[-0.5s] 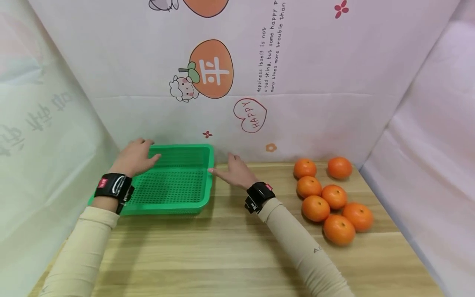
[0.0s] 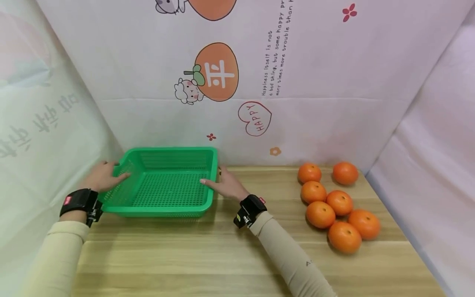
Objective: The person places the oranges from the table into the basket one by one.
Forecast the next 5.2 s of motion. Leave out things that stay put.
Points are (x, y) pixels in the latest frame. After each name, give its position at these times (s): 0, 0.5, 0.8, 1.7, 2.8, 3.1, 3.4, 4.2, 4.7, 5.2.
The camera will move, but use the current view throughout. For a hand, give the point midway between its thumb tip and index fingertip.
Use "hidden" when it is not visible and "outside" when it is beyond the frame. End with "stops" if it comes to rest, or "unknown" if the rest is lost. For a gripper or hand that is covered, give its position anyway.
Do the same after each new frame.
green plastic basket: (164, 181) (164, 181) (163, 180) (179, 181) (202, 185) (210, 187) (218, 187) (240, 186) (249, 185) (252, 184)
left hand: (128, 169) (120, 179) (119, 178) (138, 180) (160, 184) (167, 184) (173, 186) (196, 184) (205, 183) (208, 183)
right hand: (213, 170) (213, 173) (211, 177) (227, 180) (251, 185) (260, 186) (267, 186) (292, 183) (301, 181) (304, 180)

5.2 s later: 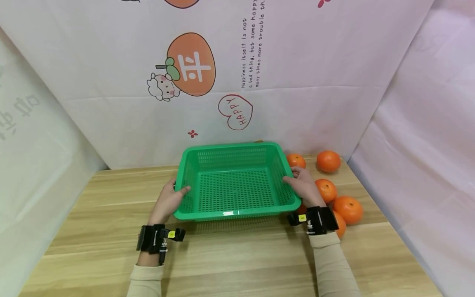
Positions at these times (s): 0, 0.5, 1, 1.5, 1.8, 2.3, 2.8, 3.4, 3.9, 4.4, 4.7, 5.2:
right hand: (289, 172) (289, 173) (288, 169) (302, 164) (318, 161) (326, 181) (319, 201) (322, 212) (322, 215) (321, 221) (321, 221) (317, 224)

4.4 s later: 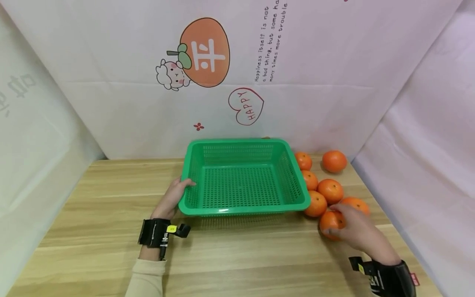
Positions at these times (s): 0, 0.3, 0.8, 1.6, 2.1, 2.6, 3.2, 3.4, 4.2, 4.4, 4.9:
orange: (334, 224) (333, 225) (332, 225) (332, 225) (332, 225) (334, 227) (339, 225) (340, 225) (341, 218) (339, 215) (334, 206)
right hand: (331, 221) (330, 221) (326, 223) (319, 215) (320, 216) (327, 224) (331, 229) (330, 228) (334, 221) (333, 212) (328, 209)

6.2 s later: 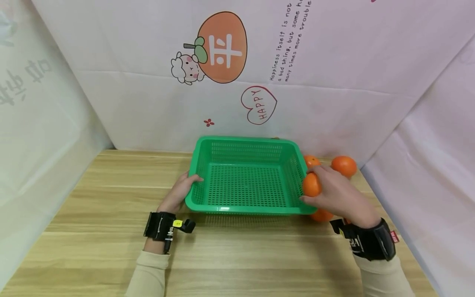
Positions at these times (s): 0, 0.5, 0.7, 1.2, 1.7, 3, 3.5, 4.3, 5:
orange: (316, 186) (302, 180) (299, 179) (287, 177) (281, 174) (257, 165) (249, 164) (239, 163) (229, 163)
right hand: (310, 187) (296, 182) (293, 183) (279, 182) (274, 178) (251, 170) (244, 169) (235, 169) (224, 170)

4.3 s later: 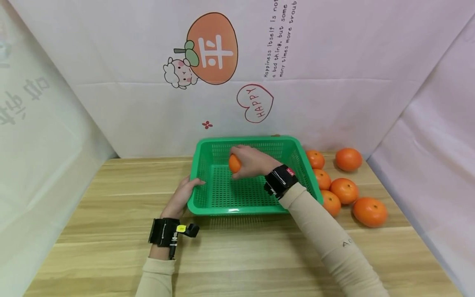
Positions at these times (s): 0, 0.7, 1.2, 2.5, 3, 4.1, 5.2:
orange: (239, 163) (229, 164) (224, 166) (219, 169) stops
right hand: (235, 169) (225, 171) (220, 171) (215, 173) (214, 174) (216, 169) (236, 157)

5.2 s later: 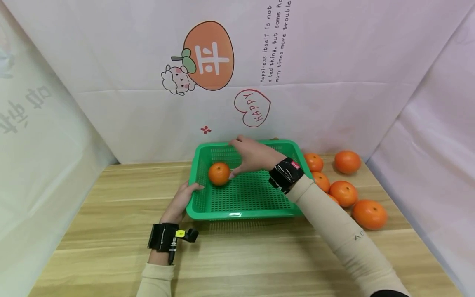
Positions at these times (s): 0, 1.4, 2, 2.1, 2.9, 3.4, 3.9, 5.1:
right hand: (233, 161) (284, 160) (312, 173) (315, 177) (336, 183) (349, 195) (358, 201) (359, 211)

